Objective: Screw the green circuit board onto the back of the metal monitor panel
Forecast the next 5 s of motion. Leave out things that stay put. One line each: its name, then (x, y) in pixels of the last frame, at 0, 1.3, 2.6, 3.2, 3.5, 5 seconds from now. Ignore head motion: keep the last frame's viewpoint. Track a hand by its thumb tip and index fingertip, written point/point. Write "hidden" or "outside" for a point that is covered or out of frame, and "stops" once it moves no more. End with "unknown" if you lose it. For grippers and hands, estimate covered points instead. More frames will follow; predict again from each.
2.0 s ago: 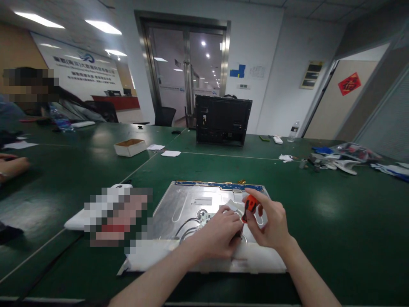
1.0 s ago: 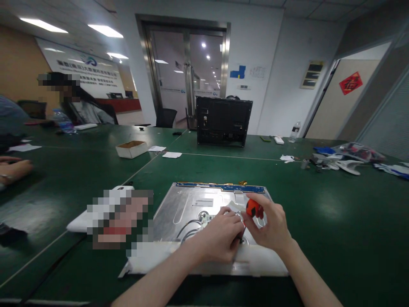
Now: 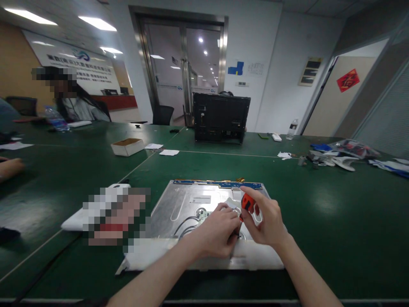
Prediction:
right hand: (244, 210)/(241, 191) (241, 212)/(241, 208) (245, 208)/(240, 203) stops

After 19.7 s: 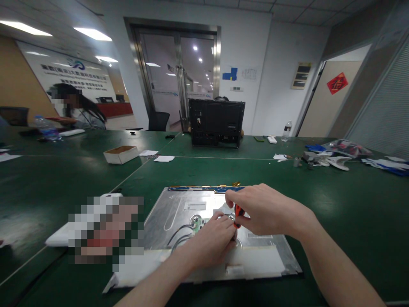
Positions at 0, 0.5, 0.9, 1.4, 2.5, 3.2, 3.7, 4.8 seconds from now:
orange and black screwdriver: (239, 212) (240, 212) (240, 212) (244, 210) (262, 245) (293, 225) (310, 216) (311, 203)
metal monitor panel with green circuit board: (203, 233) (203, 233) (203, 233) (203, 233) (210, 232) (253, 236) (289, 227) (319, 214)
left hand: (233, 243)/(233, 244) (232, 243)/(234, 246) (231, 245)/(233, 245) (232, 251)/(235, 242) (158, 279)/(162, 245) (212, 298)/(215, 250) (271, 291)/(255, 240) unknown
right hand: (240, 214)/(233, 209) (239, 215)/(234, 209) (239, 215)/(234, 210) (244, 215)/(239, 206) (259, 245)/(255, 240) (283, 220)/(291, 234) (304, 214)/(305, 219) (303, 203)/(308, 208)

